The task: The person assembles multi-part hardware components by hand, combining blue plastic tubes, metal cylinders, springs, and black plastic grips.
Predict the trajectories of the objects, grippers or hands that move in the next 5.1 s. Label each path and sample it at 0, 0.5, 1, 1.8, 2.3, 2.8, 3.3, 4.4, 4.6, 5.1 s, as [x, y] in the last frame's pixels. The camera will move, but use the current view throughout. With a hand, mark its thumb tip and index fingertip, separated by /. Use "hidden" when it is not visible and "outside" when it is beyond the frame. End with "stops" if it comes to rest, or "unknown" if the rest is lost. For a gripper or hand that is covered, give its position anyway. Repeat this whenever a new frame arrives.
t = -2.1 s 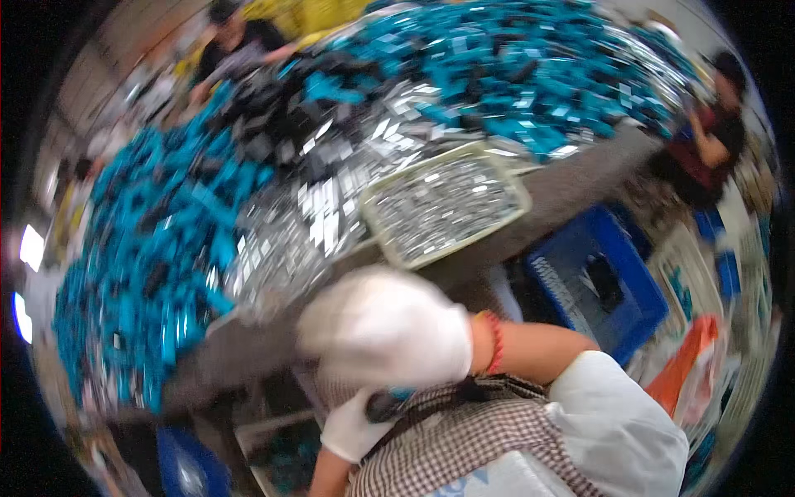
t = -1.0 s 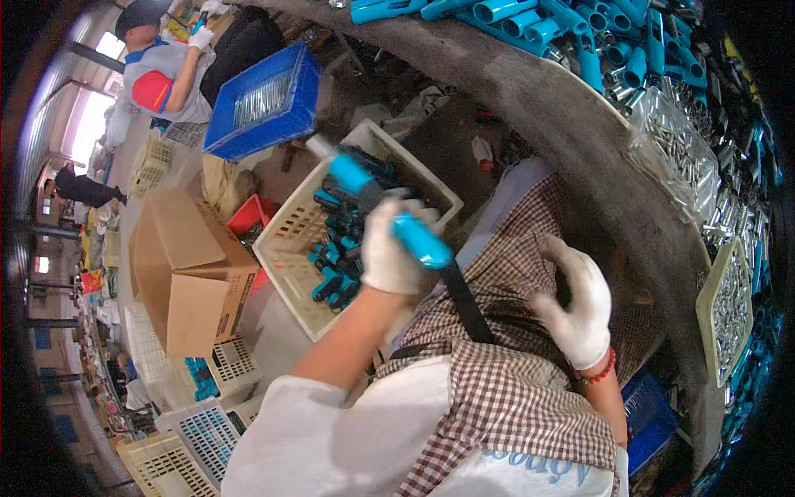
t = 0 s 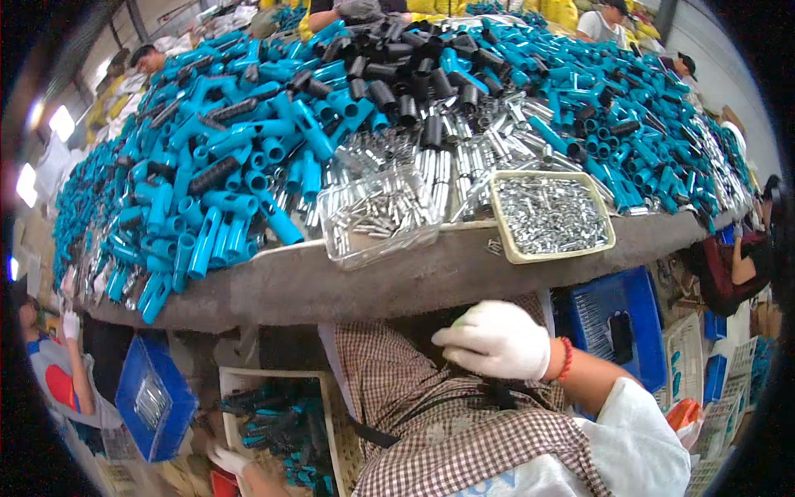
slotted metal cylinder: hidden hidden [543, 155] [518, 297] [458, 377] [466, 371] [441, 354] [468, 371] stops
thin metal plunger rod: hidden hidden hidden hidden hidden hidden hidden [558, 326] [535, 333] [514, 341]
left hand: [218, 440]/[213, 435] [378, 279]/[388, 252] [423, 201]/[414, 187] [494, 323]/[462, 266] [459, 384]/[435, 347] [450, 384]/[445, 364] [439, 360]/[435, 361] [463, 388]/[451, 369] [466, 394]/[453, 377] [462, 394]/[448, 379]
right hand: [447, 354]/[442, 340] [445, 197]/[447, 197] [574, 143]/[556, 139] [562, 280]/[547, 272] [471, 395]/[462, 381] [491, 369]/[483, 356] [586, 345]/[587, 345] [571, 321]/[582, 284] [539, 332]/[546, 297] [507, 351]/[513, 322]

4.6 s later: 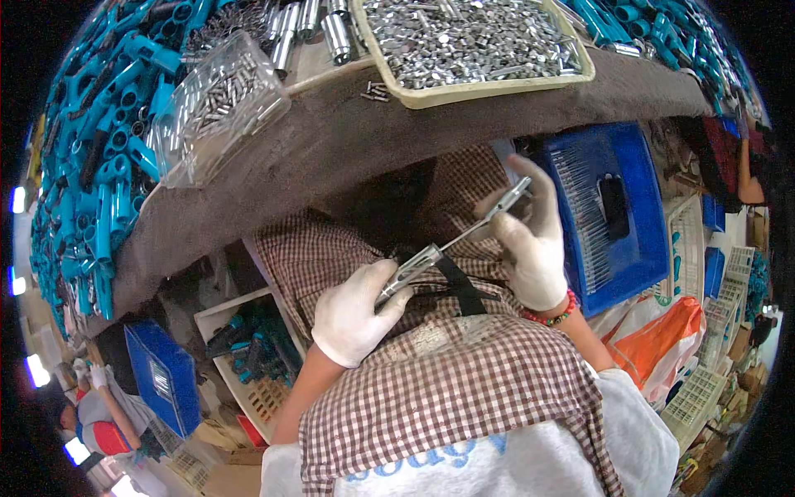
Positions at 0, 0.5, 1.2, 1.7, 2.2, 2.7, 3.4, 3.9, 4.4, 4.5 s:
slotted metal cylinder: [405, 275] [397, 274] [393, 270] [381, 261] [363, 261] [353, 259] [304, 159] [320, 105] [298, 119] [298, 119]
thin metal plunger rod: [489, 216] [459, 227] [426, 240] [409, 232] [385, 233] [374, 229] [333, 114] [346, 67] [340, 48] [340, 48]
wire coil spring: hidden hidden hidden hidden hidden outside outside [483, 34] [425, 97] [417, 96]
left hand: [406, 296]/[390, 273] [399, 297]/[384, 275] [400, 288]/[379, 275] [383, 281]/[368, 264] [366, 278]/[352, 268] [358, 273]/[346, 266] [305, 196]/[282, 178] [327, 136]/[301, 101] [434, 161]/[377, 94] [429, 158]/[379, 102]
right hand: [496, 217]/[509, 162] [451, 242]/[462, 197] [431, 236]/[415, 234] [451, 216]/[441, 199] outside outside outside [467, 53]/[442, 25] [451, 66]/[393, 67] [451, 63]/[391, 68]

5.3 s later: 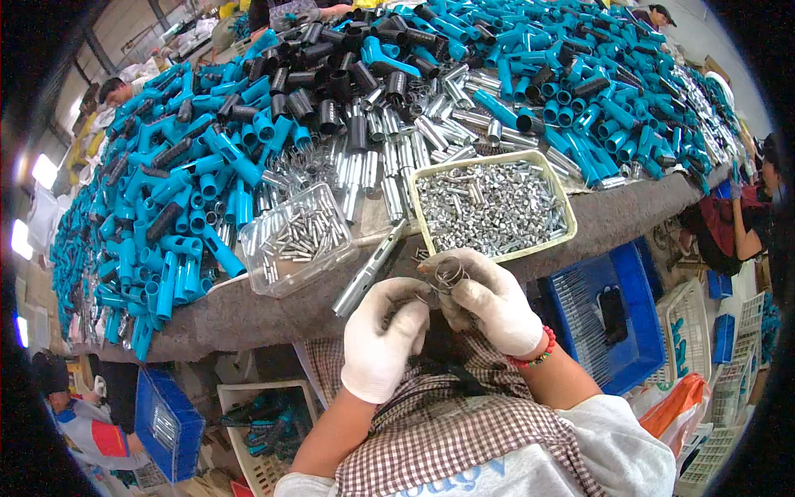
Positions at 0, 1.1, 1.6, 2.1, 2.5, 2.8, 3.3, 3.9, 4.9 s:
slotted metal cylinder: [369, 271] [369, 271] [376, 264] [383, 349] [388, 366] [368, 380] [359, 398] [358, 384] [388, 387]
thin metal plunger rod: [402, 225] [402, 225] [400, 228] [416, 324] [423, 342] [390, 358] [377, 373] [379, 359] hidden
wire coil spring: [443, 278] [419, 324] [435, 339] [456, 315] [405, 356] [382, 371] [372, 387] [372, 372] hidden
blue slotted plastic tube: [222, 252] [222, 252] [222, 252] [222, 252] [222, 252] [222, 252] [297, 297] [440, 361] [432, 370]
left hand: [419, 309]/[403, 284] [417, 337]/[402, 304] [373, 283]/[359, 267] [372, 373]/[360, 352] [390, 389]/[374, 358] [373, 395]/[358, 382] [367, 412]/[353, 405] [367, 397]/[349, 394] [402, 402]/[386, 369]
right hand: [453, 285]/[424, 267] [437, 331]/[423, 301] [464, 325]/[458, 300] [487, 310]/[482, 293] [434, 347]/[429, 331] [368, 356]/[348, 320] [226, 268]/[228, 257] [450, 369]/[434, 333] [456, 376]/[437, 348]

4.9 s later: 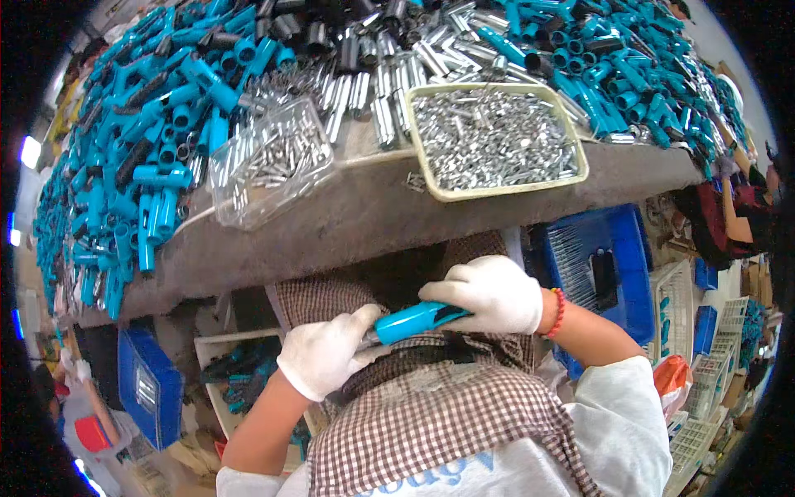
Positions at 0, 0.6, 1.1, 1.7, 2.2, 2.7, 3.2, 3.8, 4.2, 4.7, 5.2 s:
blue slotted plastic tube: [420, 319] [410, 329] [421, 306] [424, 306] [417, 310] [411, 315] [415, 279] [397, 253] [401, 250] [406, 294] [426, 336]
left hand: [385, 355]/[368, 317] [409, 368]/[400, 300] [399, 340]/[391, 300] [401, 339]/[388, 305] [404, 338]/[392, 298] [397, 342]/[396, 298] [394, 329]/[382, 272] [376, 295]/[380, 272] [378, 292]/[390, 275] [390, 310]/[403, 289] [402, 357]/[409, 341]
right hand: [446, 327]/[426, 293] [450, 335]/[428, 302] [505, 207]/[507, 196] [512, 169]/[501, 158] [459, 290]/[456, 276] [447, 324]/[447, 308] [491, 189]/[484, 160] [482, 148]/[485, 141] [493, 135]/[492, 127] [434, 287]/[430, 267] [451, 344]/[434, 314]

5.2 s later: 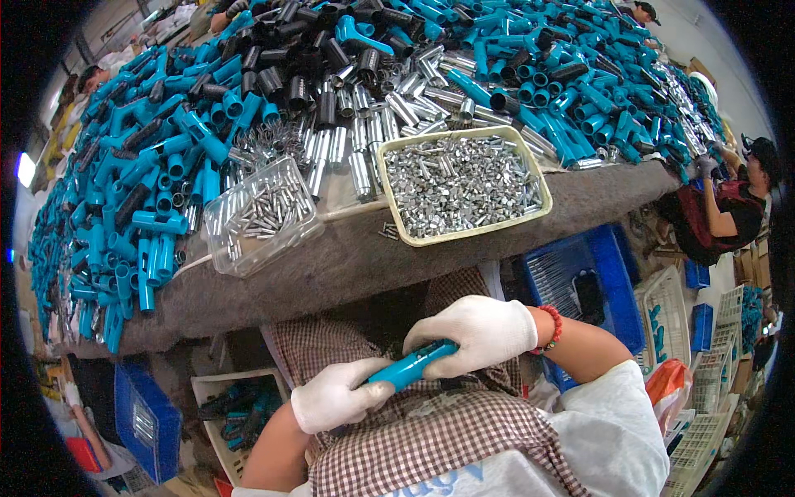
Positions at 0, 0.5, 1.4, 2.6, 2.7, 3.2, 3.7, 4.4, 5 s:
slotted metal cylinder: hidden hidden [266, 292] [205, 278] [203, 297] [187, 329] [172, 316] [174, 321] [174, 330]
blue slotted plastic tube: [410, 368] [409, 376] [352, 320] [289, 333] [289, 343] [256, 341] [239, 335] [240, 343] [246, 357]
left hand: [389, 388]/[396, 374] [392, 390]/[397, 377] [285, 295]/[307, 273] [213, 278]/[239, 274] [213, 286]/[244, 302] [200, 311]/[232, 332] [178, 310]/[208, 326] [180, 313]/[209, 333] [180, 324]/[211, 345]
right hand: [432, 373]/[416, 347] [434, 383]/[414, 364] [440, 222]/[446, 206] [370, 280]/[363, 269] [318, 332]/[314, 320] [297, 348]/[282, 322] [288, 325]/[260, 284] [336, 118]/[346, 90] [343, 116]/[327, 120]

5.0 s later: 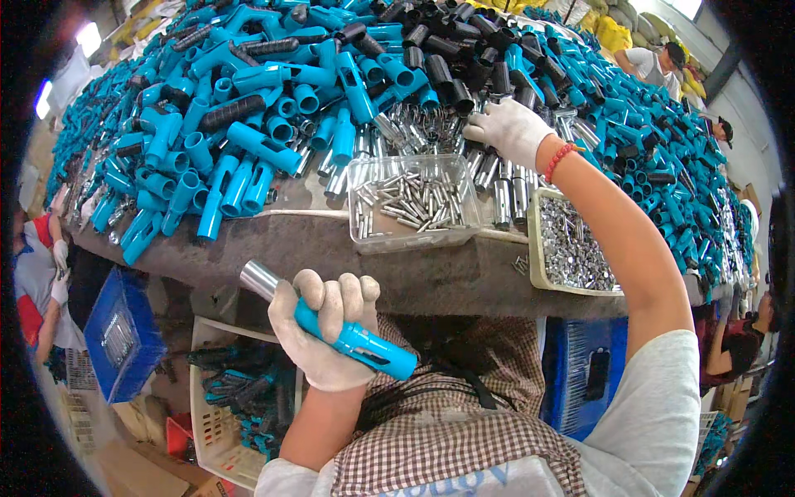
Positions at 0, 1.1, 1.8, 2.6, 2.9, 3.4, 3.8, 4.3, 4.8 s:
slotted metal cylinder: [262, 281] [274, 286] [271, 280] [305, 260] [256, 232] [271, 226] [274, 223] [266, 225] [259, 222]
blue slotted plastic tube: [355, 342] [368, 351] [350, 331] [362, 308] [307, 273] [317, 271] [322, 267] [312, 269] [297, 266]
black plastic grip sleeve: hidden [498, 293] [426, 363] [415, 339] [354, 304] [352, 304] [356, 306] [353, 306] [336, 304]
left hand: [274, 277]/[310, 315] [290, 274]/[316, 324] [279, 264]/[309, 310] [312, 263]/[352, 269] [274, 235]/[299, 238] [294, 230]/[315, 238] [296, 225]/[317, 234] [287, 226]/[307, 235] [276, 223]/[294, 232]
right hand: [488, 136]/[471, 132] [498, 321]/[498, 271] [440, 394]/[443, 347] [427, 368]/[430, 328] [438, 272]/[437, 235] [380, 198]/[386, 196] [385, 205]/[399, 192] [574, 240]/[577, 227] [598, 245]/[596, 228]

